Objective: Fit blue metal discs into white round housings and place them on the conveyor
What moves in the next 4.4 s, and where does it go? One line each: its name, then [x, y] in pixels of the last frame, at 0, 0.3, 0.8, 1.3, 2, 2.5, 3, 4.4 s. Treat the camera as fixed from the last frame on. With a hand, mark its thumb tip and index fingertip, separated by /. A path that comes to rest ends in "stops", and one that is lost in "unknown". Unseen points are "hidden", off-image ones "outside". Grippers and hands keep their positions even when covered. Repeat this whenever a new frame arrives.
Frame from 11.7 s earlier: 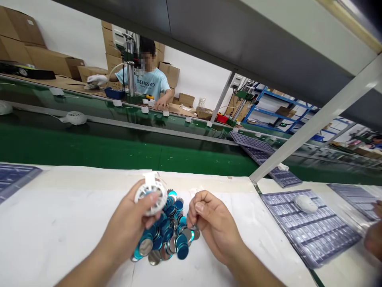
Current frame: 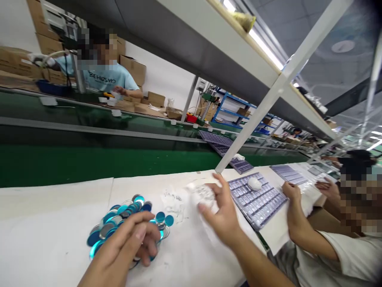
white round housing: [204, 199] [126, 219] [120, 224] [123, 228] [129, 241] [98, 185] [81, 154] [81, 154]
blue metal disc: hidden hidden [164, 212] [144, 228] [140, 258] [107, 203] [80, 155] hidden
white round housing: [255, 183] [255, 183] [255, 183] [255, 183] [255, 183] [251, 179] [248, 176] hidden
left hand: [141, 219]/[154, 217] [120, 204]/[136, 208] [112, 204]/[135, 203] [122, 214]/[138, 204] [129, 244]/[137, 211] unknown
right hand: [199, 204]/[212, 176] [163, 206]/[155, 208] [159, 213]/[164, 215] [139, 228]/[138, 228] [128, 262]/[114, 228] [241, 167]/[240, 169] [239, 172]/[248, 168] [150, 233]/[149, 231]

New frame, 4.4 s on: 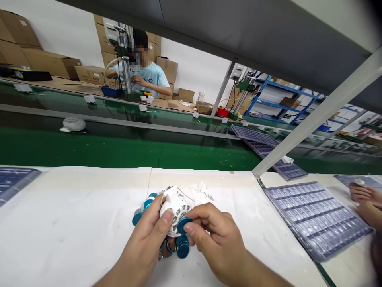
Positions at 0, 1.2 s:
blue metal disc: [184, 226] [162, 215]
right hand: [186, 227]/[186, 226] [196, 200]/[186, 194]

